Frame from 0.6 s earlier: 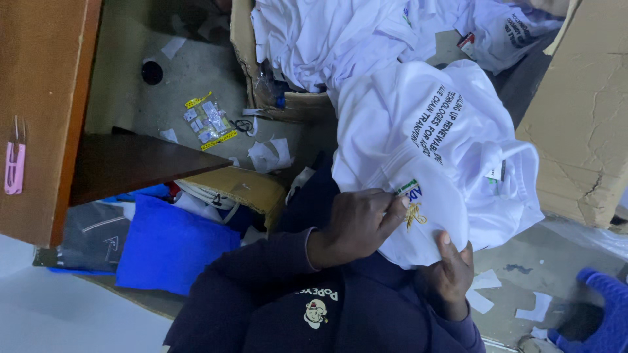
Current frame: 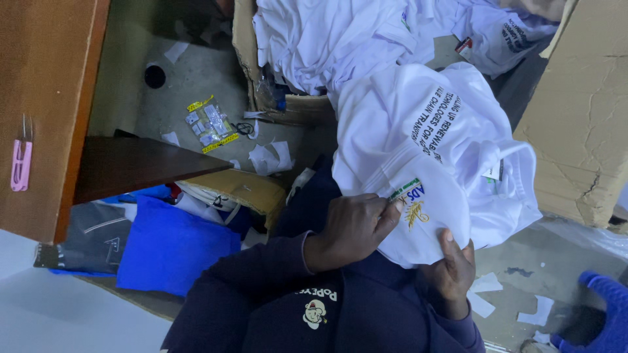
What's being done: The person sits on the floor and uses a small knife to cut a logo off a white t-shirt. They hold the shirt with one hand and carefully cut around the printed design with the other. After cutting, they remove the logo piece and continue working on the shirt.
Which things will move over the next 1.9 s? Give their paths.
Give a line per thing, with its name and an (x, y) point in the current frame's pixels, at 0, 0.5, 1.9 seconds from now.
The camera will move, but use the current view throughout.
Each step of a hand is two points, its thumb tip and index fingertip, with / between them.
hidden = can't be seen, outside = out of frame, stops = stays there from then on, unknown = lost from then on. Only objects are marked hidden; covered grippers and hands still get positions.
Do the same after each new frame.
white t-shirt with logo and black lettering: (432, 164) (431, 163) (417, 171)
left hand: (400, 205)/(383, 219) (402, 216)/(386, 225) (160, 134)/(126, 103)
right hand: (447, 229)/(439, 209) (453, 225)/(438, 216) (397, 225)/(406, 189)

